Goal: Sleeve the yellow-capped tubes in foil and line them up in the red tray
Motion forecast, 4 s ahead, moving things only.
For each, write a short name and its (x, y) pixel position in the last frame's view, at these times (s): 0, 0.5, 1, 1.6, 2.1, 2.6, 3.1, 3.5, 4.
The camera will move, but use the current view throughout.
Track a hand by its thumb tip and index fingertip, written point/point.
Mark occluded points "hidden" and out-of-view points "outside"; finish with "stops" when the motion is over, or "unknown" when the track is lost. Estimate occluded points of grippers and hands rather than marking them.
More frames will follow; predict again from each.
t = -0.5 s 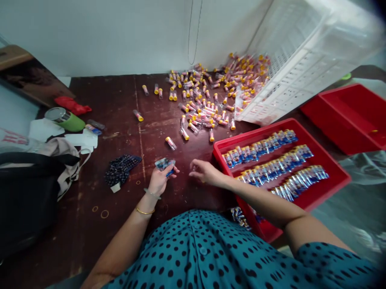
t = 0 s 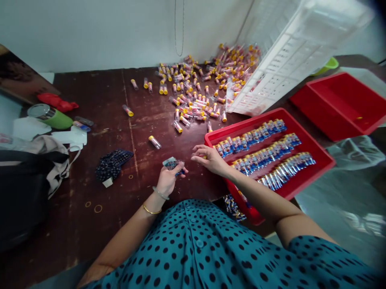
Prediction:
stack of blue foil sleeves: (173, 166) (179, 168) (185, 167) (204, 165) (215, 165) (222, 164) (211, 168) (183, 163) (183, 159)
yellow-capped tube: (197, 155) (195, 156) (208, 153) (221, 158) (227, 168) (232, 167) (253, 198) hidden hidden
yellow-capped tube: (154, 142) (154, 142) (154, 142) (154, 142) (154, 142) (154, 142) (154, 142) (154, 142) (204, 147)
left hand: (185, 163)/(183, 164) (187, 167)/(187, 166) (199, 170)/(193, 168) (215, 170)/(212, 167) (229, 170)/(225, 164) (235, 168)/(231, 163) (222, 171)/(219, 168) (194, 162)/(192, 161) (195, 159)/(192, 157)
right hand: (191, 160)/(192, 161) (192, 160)/(191, 160) (216, 149)/(212, 143) (228, 157)/(226, 152) (231, 172)/(229, 167) (238, 171)/(234, 168) (251, 191)/(245, 185) (185, 142)/(185, 141) (194, 147)/(194, 145)

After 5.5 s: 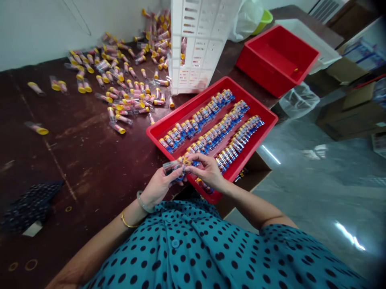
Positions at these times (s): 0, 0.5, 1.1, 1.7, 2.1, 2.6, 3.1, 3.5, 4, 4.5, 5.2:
stack of blue foil sleeves: (173, 169) (164, 169) (111, 165) (99, 171) (104, 177) (121, 176) (145, 173) (149, 172) (152, 171) (139, 174) (85, 184)
yellow-capped tube: (185, 165) (209, 164) hidden hidden hidden hidden hidden hidden hidden hidden hidden
yellow-capped tube: (151, 119) (151, 119) (148, 119) (123, 151) (132, 140) (146, 158) (160, 167) (162, 168) (164, 167) (212, 170) hidden
left hand: (184, 170)/(186, 168) (174, 168)/(177, 167) (125, 161)/(128, 162) (111, 165)/(115, 164) (122, 175)/(118, 176) (141, 178)/(136, 176) (157, 174)/(159, 171) (162, 174)/(163, 171) (163, 173)/(165, 170) (150, 173)/(153, 168) (100, 174)/(105, 175)
right hand: (186, 170)/(188, 165) (205, 166)/(204, 160) (149, 118)/(148, 118) (114, 157)/(116, 156) (123, 139)/(122, 136) (136, 155)/(130, 149) (156, 172)/(157, 168) (159, 172)/(160, 169) (162, 169)/(163, 168) (211, 167)/(208, 162) (116, 137)/(109, 137)

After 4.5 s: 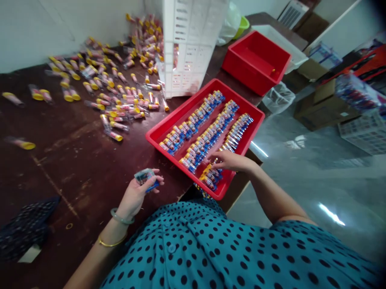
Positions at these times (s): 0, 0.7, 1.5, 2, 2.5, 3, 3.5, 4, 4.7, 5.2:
stack of blue foil sleeves: (147, 179) (92, 195) (120, 185) (140, 177) (159, 174) (160, 173) (162, 172) (154, 177) (124, 179) (110, 183)
yellow-capped tube: (114, 136) (118, 142) (149, 147) (157, 159) (172, 163) (170, 173) (172, 172) (219, 166) hidden hidden
yellow-capped tube: hidden hidden hidden hidden hidden hidden hidden hidden (108, 126) (122, 166)
left hand: (158, 177)/(159, 172) (108, 184)/(111, 184) (139, 184)/(134, 185) (153, 176)/(152, 173) (171, 176)/(172, 170) (170, 172)/(173, 170) (171, 171)/(174, 167) (164, 171)/(165, 173) (129, 173)/(135, 173) (120, 178)/(120, 174)
right hand: (214, 165)/(210, 161) (117, 145)/(110, 146) (143, 142)/(143, 139) (151, 156)/(153, 153) (171, 156)/(175, 156) (170, 174)/(170, 169) (172, 172)/(168, 159) (216, 164)/(213, 158) (111, 129)/(111, 130) (113, 174)/(124, 172)

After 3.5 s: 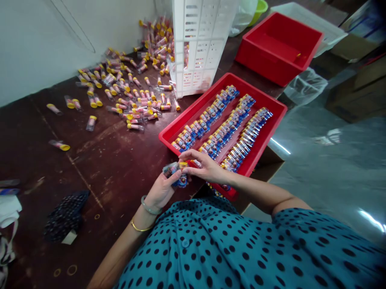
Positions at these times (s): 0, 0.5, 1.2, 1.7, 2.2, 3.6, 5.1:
stack of blue foil sleeves: (173, 171) (166, 176) (138, 177) (126, 181) (138, 182) (154, 178) (165, 177)
yellow-capped tube: (183, 171) (233, 164) hidden hidden hidden hidden hidden
yellow-capped tube: hidden hidden (123, 127) (136, 165) (155, 153) (165, 167) (234, 160)
left hand: (182, 170)/(185, 166) (174, 170)/(176, 172) (142, 171)/(148, 171) (134, 176)/(135, 172) (154, 179)/(152, 181) (164, 176)/(169, 171) (173, 173)/(177, 170)
right hand: (182, 172)/(179, 158) (229, 163)/(225, 157) (126, 130)/(126, 131) (128, 173)/(138, 171) (153, 148)/(145, 144) (166, 165)/(167, 162) (231, 157)/(227, 152)

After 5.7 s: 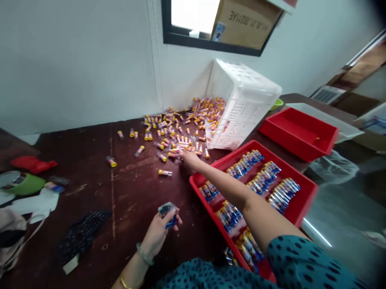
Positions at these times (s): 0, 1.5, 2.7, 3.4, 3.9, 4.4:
stack of blue foil sleeves: (169, 214) (162, 221) (188, 221) (183, 222) (169, 211) (152, 214)
yellow-capped tube: (183, 158) (181, 203) (198, 221) (276, 215) hidden hidden
yellow-capped tube: (165, 173) (165, 173) (165, 173) (165, 173) (165, 173) (166, 200)
left hand: (177, 209)/(179, 209) (178, 225)/(172, 224) (200, 222)/(198, 216) (193, 221)/(193, 218) (178, 211)/(178, 208) (165, 212)/(161, 210)
right hand: (184, 158)/(182, 159) (185, 199)/(179, 194) (200, 223)/(199, 219) (271, 214)/(268, 210) (180, 178)/(178, 175) (160, 203)/(162, 205)

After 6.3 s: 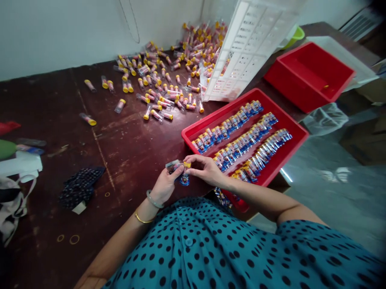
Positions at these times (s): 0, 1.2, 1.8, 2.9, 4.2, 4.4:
stack of blue foil sleeves: (174, 168) (176, 166) (164, 168) (155, 166) (172, 169) (177, 168)
yellow-capped tube: (186, 171) (262, 156) hidden hidden hidden hidden
yellow-capped tube: (166, 116) (166, 116) (166, 116) (171, 150) (186, 162) (189, 163)
left hand: (184, 166)/(185, 164) (187, 165)/(185, 163) (173, 164)/(174, 164) (163, 164)/(164, 160) (182, 166)/(185, 165) (187, 166)/(187, 161)
right hand: (186, 172)/(187, 167) (260, 155)/(257, 151) (210, 118)/(206, 118) (163, 156)/(166, 157) (185, 166)/(185, 159) (189, 170)/(190, 161)

